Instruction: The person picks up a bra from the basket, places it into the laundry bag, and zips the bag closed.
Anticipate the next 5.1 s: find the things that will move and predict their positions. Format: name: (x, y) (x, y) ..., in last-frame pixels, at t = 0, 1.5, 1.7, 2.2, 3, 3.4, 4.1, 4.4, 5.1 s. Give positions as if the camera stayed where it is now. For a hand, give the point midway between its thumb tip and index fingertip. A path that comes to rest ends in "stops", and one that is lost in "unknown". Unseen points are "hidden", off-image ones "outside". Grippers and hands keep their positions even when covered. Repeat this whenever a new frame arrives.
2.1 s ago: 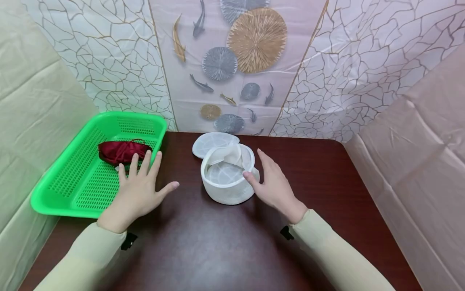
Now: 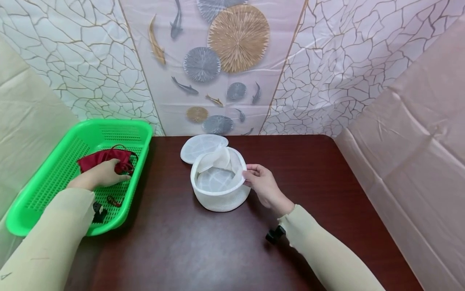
dark red bra: (106, 159) (107, 158) (108, 155) (111, 153) (118, 149) (121, 141) (136, 141) (150, 145) (191, 151)
left hand: (131, 168) (121, 172) (118, 169) unknown

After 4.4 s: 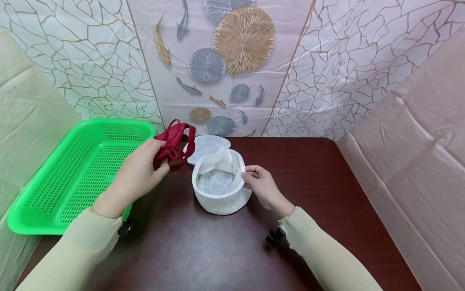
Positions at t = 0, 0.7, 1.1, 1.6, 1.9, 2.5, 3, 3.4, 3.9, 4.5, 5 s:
dark red bra: (173, 145) (205, 152) (215, 160) (216, 169) (215, 173) (215, 173) (213, 176) (213, 177) (212, 178) (212, 177) (200, 164)
left hand: (173, 156) (202, 161) (214, 171) (217, 180) (216, 184) (219, 183) (205, 161) (199, 164) (201, 169) (203, 163) (192, 155)

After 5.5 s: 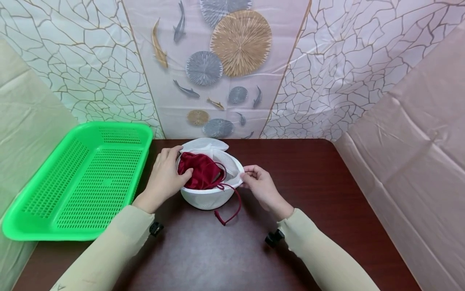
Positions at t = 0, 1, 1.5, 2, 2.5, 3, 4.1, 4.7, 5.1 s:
left hand: (193, 158) (229, 185) (230, 188) (226, 183) (218, 170) (203, 149) (220, 178) (202, 156) (194, 155)

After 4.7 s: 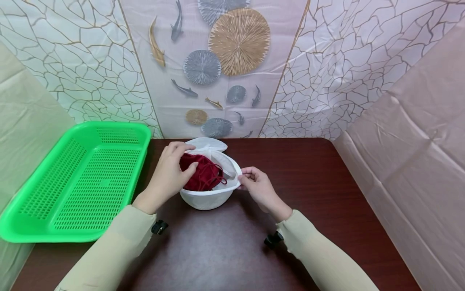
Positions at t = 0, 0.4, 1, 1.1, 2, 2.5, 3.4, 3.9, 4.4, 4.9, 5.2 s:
dark red bra: (201, 173) (200, 174) (207, 176) (208, 177) (211, 185) stops
white mesh laundry bag: (209, 182) (208, 182) (209, 182) (209, 182) (208, 181) (207, 181) (213, 185) stops
left hand: (201, 156) (192, 155) (203, 164) (205, 166) (194, 157) (187, 156) (187, 163) (188, 155) (181, 147) (184, 152) (184, 153)
right hand: (243, 175) (242, 175) (242, 175) (242, 175) (242, 175) (242, 174) (254, 166) (256, 169) stops

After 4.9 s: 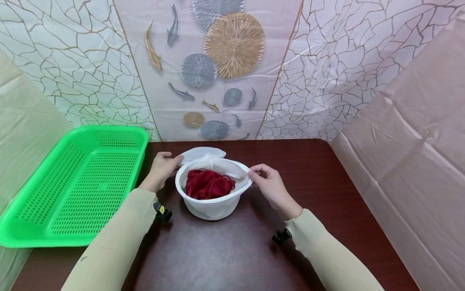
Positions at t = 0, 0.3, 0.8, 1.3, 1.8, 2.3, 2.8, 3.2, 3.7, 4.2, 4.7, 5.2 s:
left hand: (182, 155) (182, 155) (185, 154) (187, 151) (186, 147) (185, 141) (185, 140) (187, 149) (189, 162) (188, 178) (188, 182) (186, 173)

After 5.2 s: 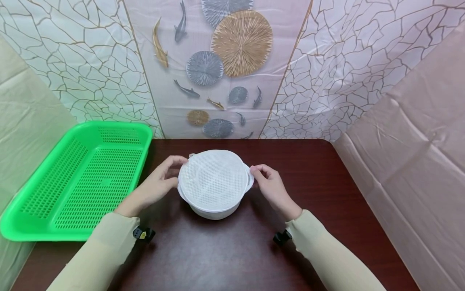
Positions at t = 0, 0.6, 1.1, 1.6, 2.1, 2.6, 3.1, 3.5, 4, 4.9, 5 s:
white mesh laundry bag: (214, 184) (213, 185) (212, 188) (214, 192) (217, 198) (217, 204) (216, 205) (216, 206) (215, 205) stops
left hand: (191, 171) (202, 164) (204, 166) (205, 168) (212, 174) (220, 182) (221, 183) (220, 183) (218, 181) (213, 175) (214, 175)
right hand: (254, 169) (248, 173) (246, 175) (247, 172) (242, 171) (236, 172) (233, 176) (234, 177) stops

